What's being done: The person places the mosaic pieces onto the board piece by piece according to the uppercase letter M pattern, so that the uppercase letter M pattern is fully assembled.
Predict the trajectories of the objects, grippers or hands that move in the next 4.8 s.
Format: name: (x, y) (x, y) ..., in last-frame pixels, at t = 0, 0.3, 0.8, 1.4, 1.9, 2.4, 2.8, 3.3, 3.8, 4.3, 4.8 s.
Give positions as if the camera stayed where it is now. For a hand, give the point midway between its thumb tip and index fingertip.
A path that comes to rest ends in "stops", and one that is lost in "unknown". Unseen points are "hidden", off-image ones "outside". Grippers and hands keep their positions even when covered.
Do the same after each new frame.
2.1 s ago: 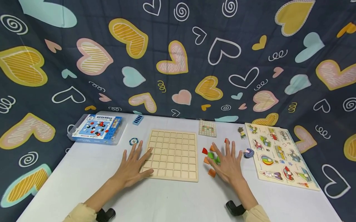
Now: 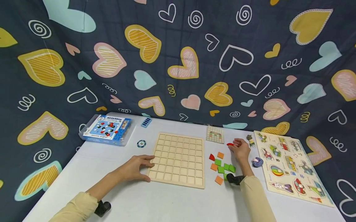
red quarter-circle tile: (230, 144) (231, 145) (228, 146) (212, 147) (193, 145) (175, 145) (169, 148) stops
right hand: (230, 143) (230, 144) (229, 145) (210, 145) (192, 144) (175, 144) (169, 146) (165, 147) (171, 146) (198, 149) (229, 161)

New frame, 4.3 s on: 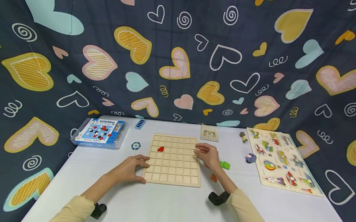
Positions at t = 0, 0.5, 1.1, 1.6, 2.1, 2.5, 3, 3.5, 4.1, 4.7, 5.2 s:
green square tile: (226, 165) (226, 165) (226, 165) (222, 162) (210, 158) (199, 154) (187, 150) (175, 150) (169, 149) stops
right hand: (192, 149) (223, 159) (227, 166) (223, 162) (211, 158) (199, 154) (187, 150) (175, 149) (169, 148) (169, 147) (186, 149)

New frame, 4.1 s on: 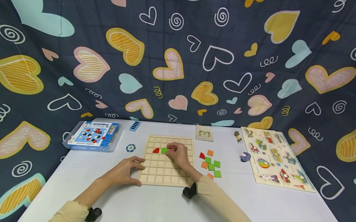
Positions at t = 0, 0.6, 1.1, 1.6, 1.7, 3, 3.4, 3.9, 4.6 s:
orange square tile: (210, 176) (210, 176) (210, 176) (210, 176) (210, 176) (211, 177) (207, 173) (193, 154) (176, 151)
right hand: (164, 149) (165, 148) (181, 149) (211, 152) (213, 153) (211, 178) (207, 173) (193, 155) (176, 150)

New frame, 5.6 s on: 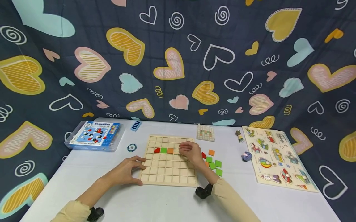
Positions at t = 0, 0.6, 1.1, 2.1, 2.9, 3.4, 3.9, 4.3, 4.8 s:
green square tile: (218, 163) (218, 163) (218, 163) (218, 163) (217, 159) (205, 155) (189, 152) (181, 151) (177, 151)
right hand: (178, 149) (210, 147) (215, 151) (218, 162) (218, 159) (206, 155) (190, 151) (181, 150) (178, 150)

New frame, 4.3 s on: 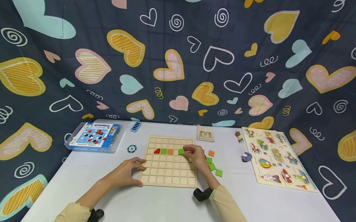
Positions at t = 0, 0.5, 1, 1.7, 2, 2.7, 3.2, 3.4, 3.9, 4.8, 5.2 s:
green square tile: (219, 173) (219, 173) (219, 173) (219, 173) (219, 173) (218, 172) (215, 168) (211, 166) (200, 162) (199, 165) (208, 173)
right hand: (181, 150) (178, 150) (185, 150) (222, 164) (220, 171) (219, 173) (215, 168) (211, 166) (200, 163) (200, 166) (208, 171)

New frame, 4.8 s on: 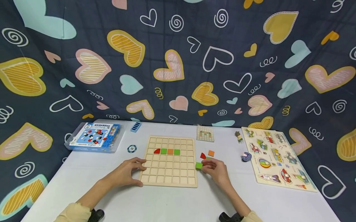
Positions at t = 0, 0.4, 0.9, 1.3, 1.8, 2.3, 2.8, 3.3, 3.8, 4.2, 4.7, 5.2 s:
green square tile: (199, 165) (208, 173) stops
red quarter-circle tile: (203, 156) (203, 156) (202, 155) (201, 151) (198, 150) (198, 149) (188, 151) (184, 152) stops
right hand: (199, 166) (208, 171) (200, 155) (200, 152) (197, 152) (196, 151) (187, 152) (183, 152) (182, 153) (183, 152) (195, 148) (211, 149)

